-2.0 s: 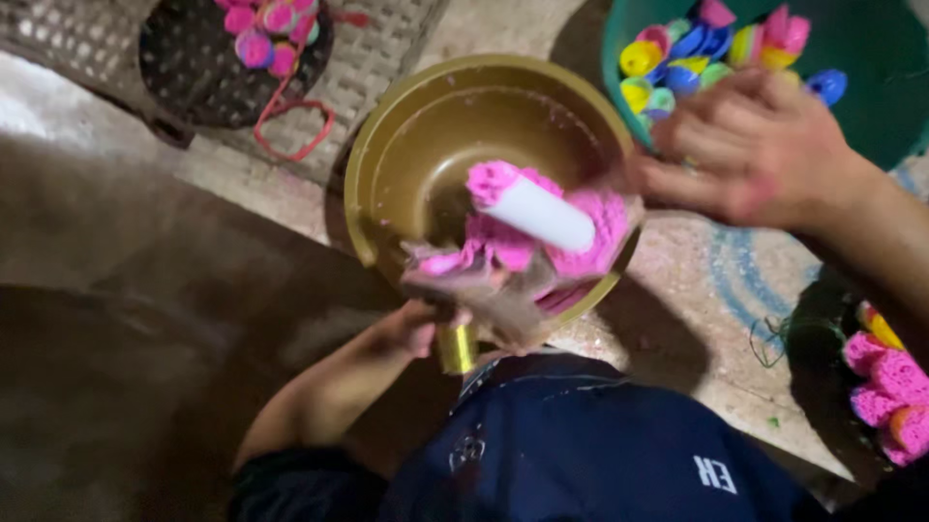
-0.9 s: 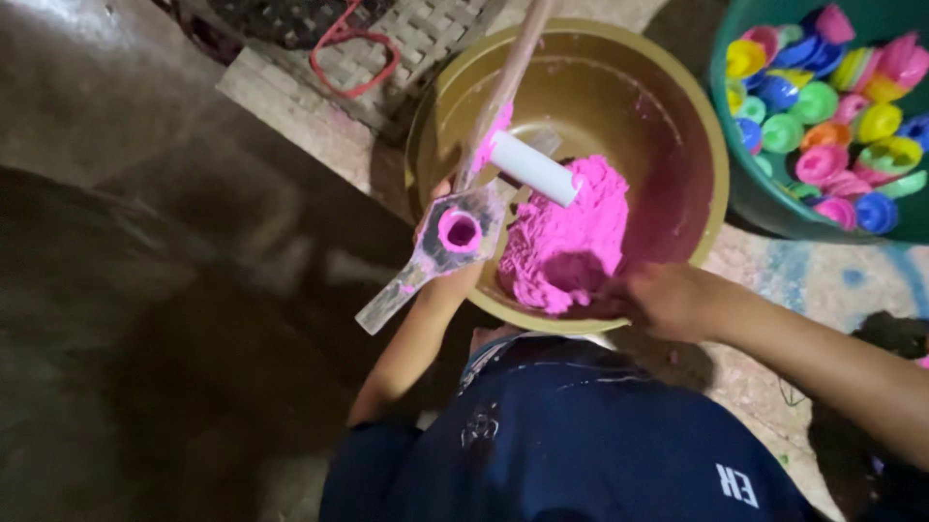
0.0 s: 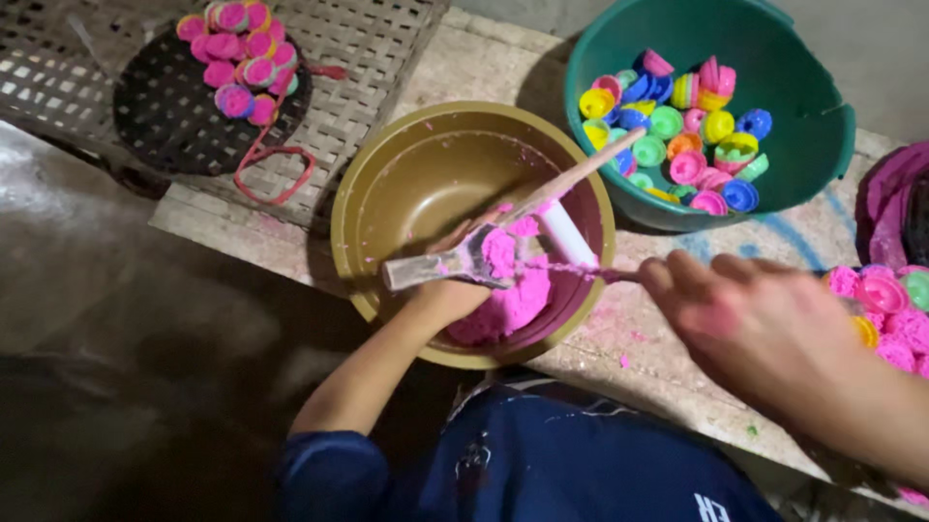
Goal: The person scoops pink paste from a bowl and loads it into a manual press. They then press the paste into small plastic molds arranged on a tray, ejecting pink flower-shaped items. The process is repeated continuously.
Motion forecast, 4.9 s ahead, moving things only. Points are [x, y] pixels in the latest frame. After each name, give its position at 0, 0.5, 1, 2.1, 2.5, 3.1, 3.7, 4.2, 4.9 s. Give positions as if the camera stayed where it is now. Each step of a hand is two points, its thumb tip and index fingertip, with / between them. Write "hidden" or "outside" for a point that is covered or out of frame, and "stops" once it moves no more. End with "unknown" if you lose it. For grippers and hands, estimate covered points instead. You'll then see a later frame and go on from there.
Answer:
wooden press base with brass barrel: [491, 255] [452, 226] [482, 212] [456, 207] [386, 219] [709, 363] outside outside outside
wooden press handle with white plunger: [540, 200] [490, 158] [490, 101] [492, 106] [361, 94] outside outside outside outside
metal knife: [588, 271] [583, 257] [545, 211] [570, 194] [512, 253] [469, 264] stops
left hand: [512, 260]/[518, 233] [485, 233]/[481, 204] [501, 213]/[483, 157] [494, 234]/[497, 220] [449, 226]/[448, 216] [743, 412]/[753, 380] outside outside [876, 179]/[891, 187]
right hand: [672, 311]/[637, 268] [635, 294]/[609, 250] [572, 267]/[560, 222] [587, 223]/[585, 185] [548, 284]/[538, 240] outside outside outside outside

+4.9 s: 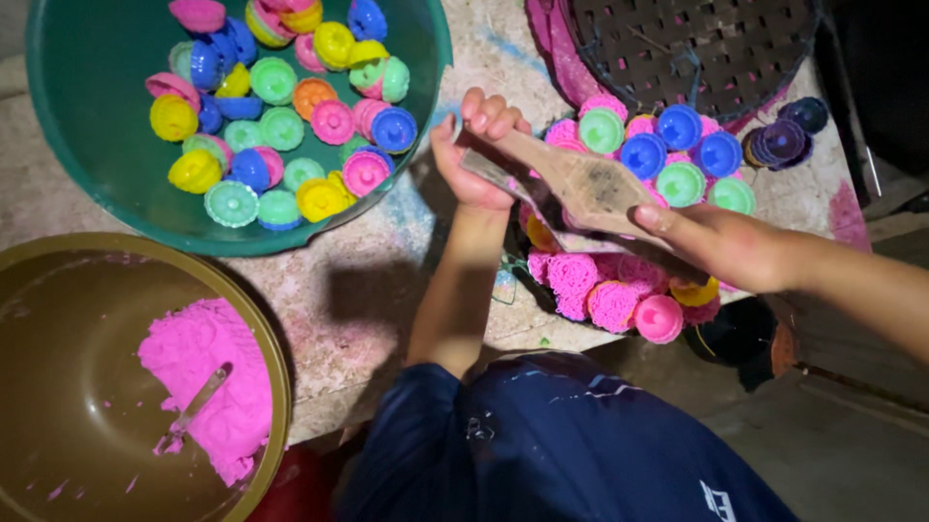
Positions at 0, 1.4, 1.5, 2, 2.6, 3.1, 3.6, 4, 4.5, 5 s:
wooden press base with brass barrel: [559, 226] [566, 213] [573, 204] [584, 188] [605, 190] [600, 157] [603, 159] [597, 158] [603, 137] [622, 143]
wooden press handle with white plunger: [598, 188] [600, 174] [605, 169] [631, 168] [638, 155] [617, 119] [625, 119] [615, 123] [623, 103] [652, 117]
left hand: [449, 120]/[468, 119] [444, 82]/[470, 92] [444, 79]/[471, 90] [526, 201]/[540, 170] [507, 52]/[533, 55] [493, 43]/[510, 66] [506, 39]/[517, 63] [506, 34]/[514, 60] [515, 15]/[522, 43] [533, 112]/[548, 118]
right hand: [642, 211]/[653, 251] [637, 198]/[655, 236] [644, 200]/[660, 230] [672, 212]/[661, 237] [685, 162]/[667, 220] [664, 134]/[678, 176] [668, 132]/[679, 169] [662, 130]/[673, 172] [675, 120]/[675, 140] [707, 142]/[698, 188]

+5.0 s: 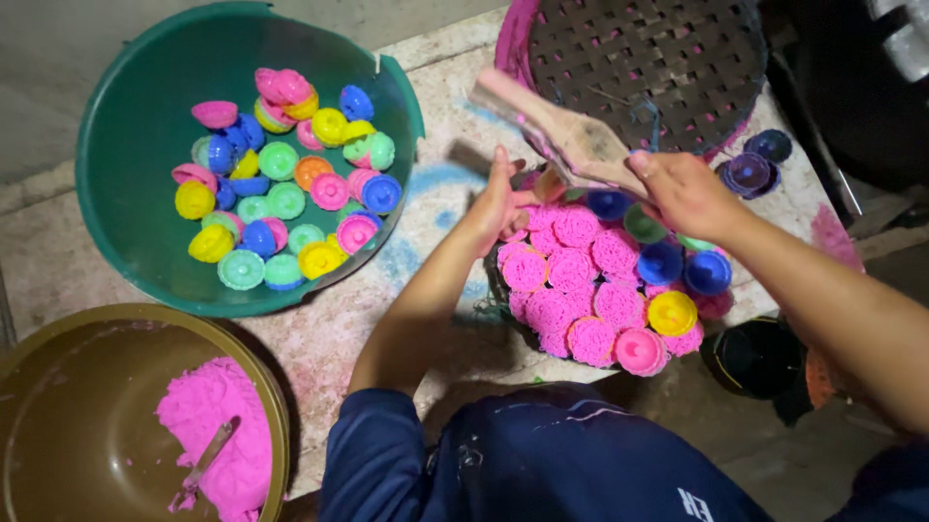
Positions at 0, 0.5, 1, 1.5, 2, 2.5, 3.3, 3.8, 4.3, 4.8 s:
wooden press base with brass barrel: [569, 171] [600, 179] outside [406, 408] [503, 438] [424, 493] outside outside outside outside
wooden press handle with white plunger: [591, 146] [641, 161] outside outside [565, 359] [409, 406] outside outside outside [150, 491]
metal knife: [208, 460] [208, 460] [208, 460] [208, 460] [208, 460] [208, 460] [239, 474] [263, 491] [291, 512] [215, 515]
left hand: [494, 155]/[517, 162] [572, 235]/[563, 171] outside/[617, 517] [444, 493]/[479, 463] [543, 461]/[542, 422] [480, 471]/[457, 427] outside outside outside outside
right hand: [639, 160]/[646, 202] [683, 224]/[674, 235] outside/[684, 501] outside outside/[684, 476] [575, 482]/[537, 459] [247, 444]/[236, 433] [251, 457]/[250, 441] outside outside

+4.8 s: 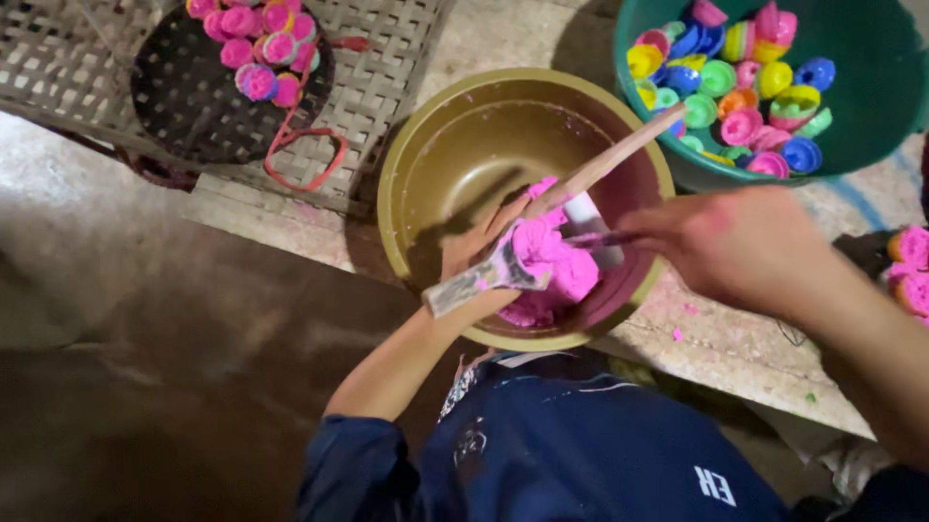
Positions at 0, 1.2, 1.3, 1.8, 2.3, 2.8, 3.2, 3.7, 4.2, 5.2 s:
wooden press base with brass barrel: [523, 258] [494, 236] [495, 240] [451, 204] [470, 180] [638, 310] [880, 444] outside outside outside
wooden press handle with white plunger: [566, 191] [547, 160] [541, 170] [459, 112] [470, 99] [806, 274] outside outside outside outside
metal knife: [598, 239] [522, 247] [519, 251] [511, 255] [523, 238] [539, 237] stops
round black tray of colorful molds: [912, 283] [912, 283] [912, 283] [912, 283] [912, 283] [912, 283] [912, 283] [912, 283] outside outside
left hand: [536, 265]/[530, 215] [522, 243]/[512, 180] [512, 232]/[500, 183] [480, 194]/[448, 152] [485, 163]/[438, 125] [631, 344]/[648, 336] [924, 500]/[918, 446] outside [863, 362]/[841, 320] [907, 240]/[910, 237]
right hand: [648, 252]/[624, 233] [574, 258]/[569, 246] [572, 269]/[562, 251] [563, 293]/[545, 251] [563, 282]/[550, 245] [900, 297]/[881, 173] outside outside outside outside

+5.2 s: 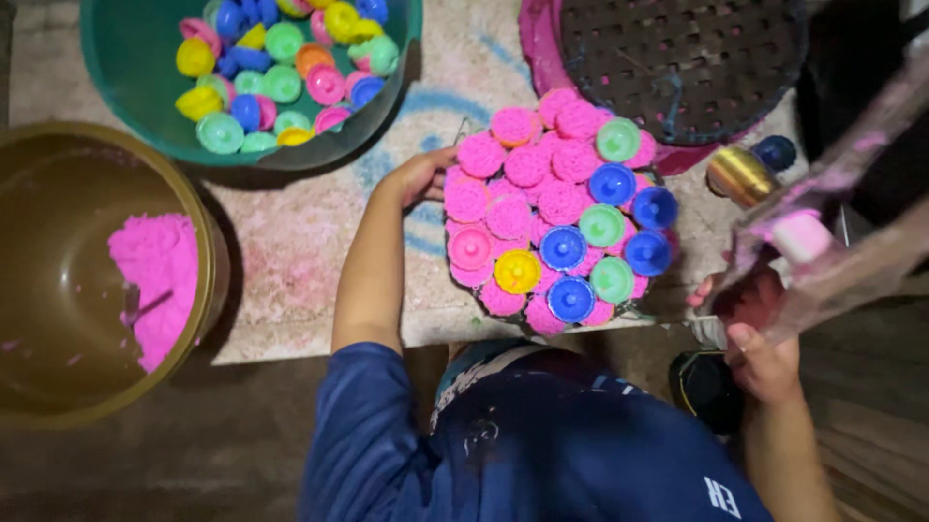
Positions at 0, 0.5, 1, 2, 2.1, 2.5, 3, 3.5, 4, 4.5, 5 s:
wooden press base with brass barrel: [777, 220] [526, 251] [484, 234] [466, 219] [472, 222] [476, 194] [502, 178] [551, 227] [542, 221] [539, 226] [539, 217]
wooden press handle with white plunger: [842, 276] [583, 210] [505, 186] [485, 185] [493, 180] [493, 161] [539, 152] [577, 190] [559, 191] [556, 197] [554, 187]
round black tray of colorful molds: [556, 215] [536, 202] stops
left hand: [452, 157]/[467, 149] [358, 164]/[448, 98] [350, 169]/[368, 161] [345, 138]/[363, 143] [349, 135]/[367, 140] [344, 119]/[364, 122] [464, 216]/[460, 176] [429, 131]/[459, 115] [438, 139]/[452, 156] [435, 144]/[446, 161] [434, 136]/[444, 155]
right hand: [737, 334]/[730, 266] [638, 221]/[603, 266] [554, 196]/[613, 227] [526, 199]/[542, 224] [529, 195]/[547, 219] [539, 180]/[563, 201] [582, 178]/[578, 198] [632, 198]/[632, 252] [596, 200]/[622, 227] [589, 207]/[612, 229] [591, 203]/[616, 223]

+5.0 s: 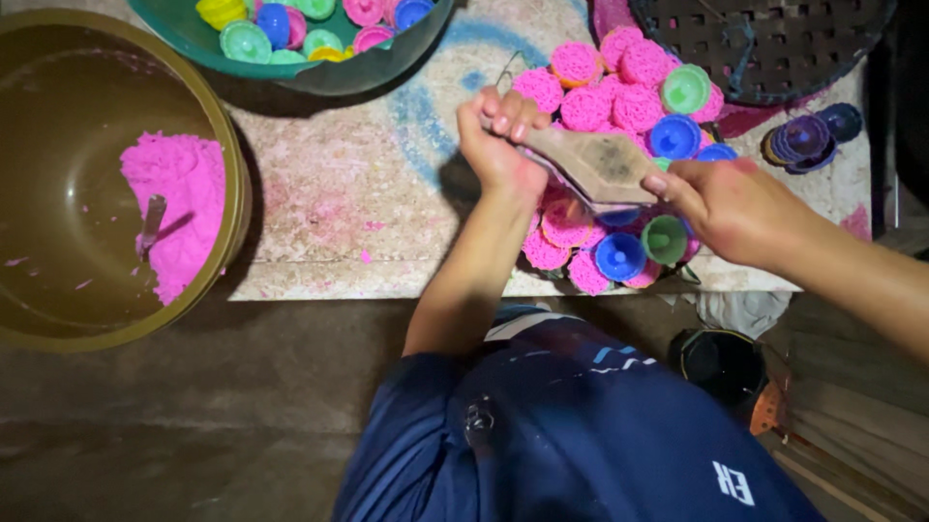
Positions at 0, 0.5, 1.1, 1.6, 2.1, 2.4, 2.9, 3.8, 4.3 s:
wooden press base with brass barrel: [588, 197] [599, 189] [658, 160] [515, 389] [411, 474] [276, 391] outside outside outside
wooden press handle with white plunger: [610, 165] [626, 163] [697, 142] [577, 456] outside [484, 401] outside outside outside
metal knife: [151, 226] [151, 226] [151, 226] [151, 226] [151, 226] [151, 226] [226, 248] [270, 259] [301, 255]
left hand: [478, 96]/[487, 118] [485, 88]/[521, 106] [554, 251]/[528, 167] [629, 429]/[642, 419] [406, 453]/[444, 415] [299, 430]/[345, 419] [51, 382]/[44, 366] [43, 361]/[6, 346] outside
right hand: [651, 187]/[673, 210] [675, 181]/[695, 205] [749, 177]/[724, 214] [633, 483]/[672, 393] outside/[607, 509] [549, 358]/[534, 342] [134, 307]/[94, 284] [191, 308]/[147, 295] [164, 316]/[171, 298]

